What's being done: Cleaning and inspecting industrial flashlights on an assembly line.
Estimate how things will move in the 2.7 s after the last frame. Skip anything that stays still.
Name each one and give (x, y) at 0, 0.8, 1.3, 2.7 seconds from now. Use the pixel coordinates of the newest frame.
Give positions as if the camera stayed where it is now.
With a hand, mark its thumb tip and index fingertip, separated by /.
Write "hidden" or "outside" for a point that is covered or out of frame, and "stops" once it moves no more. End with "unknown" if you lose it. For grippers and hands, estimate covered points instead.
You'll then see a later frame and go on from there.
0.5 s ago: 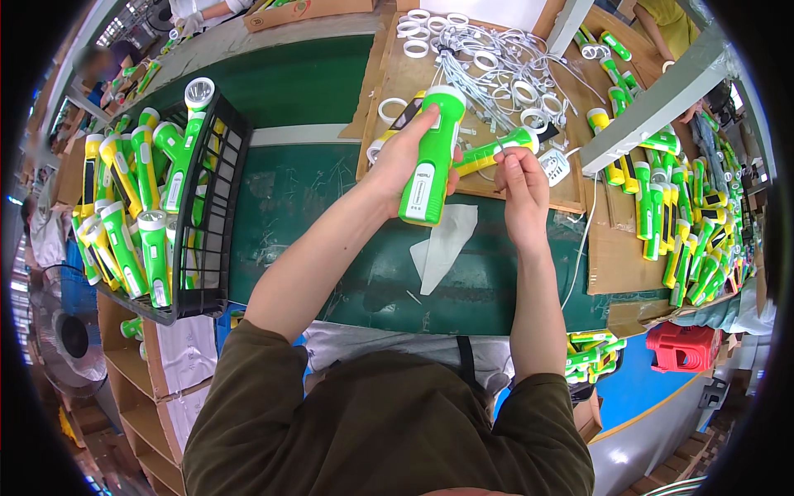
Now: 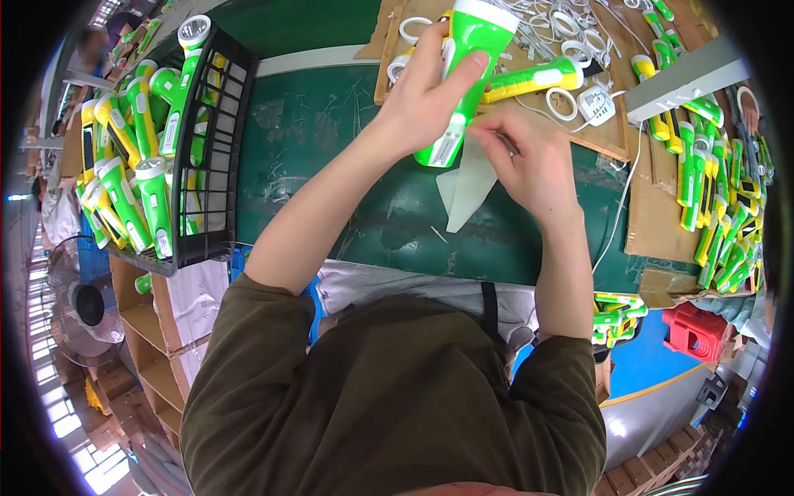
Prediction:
green and yellow flashlight: (465, 82) (423, 86) (456, 99) (475, 114)
green and yellow flashlight: (532, 81) (532, 81) (530, 64) (530, 43)
thin metal tool: (506, 143) (486, 115) hidden (577, 118)
white charging cable: (546, 117) (546, 117) (580, 132) (536, 121)
left hand: (476, 54)/(466, 39) (403, 33)/(448, 49) (465, 59)/(470, 68) (467, 73)/(495, 89)
right hand: (473, 135)/(486, 130) (436, 140)/(477, 112) (518, 89)/(532, 105) (512, 113)/(561, 137)

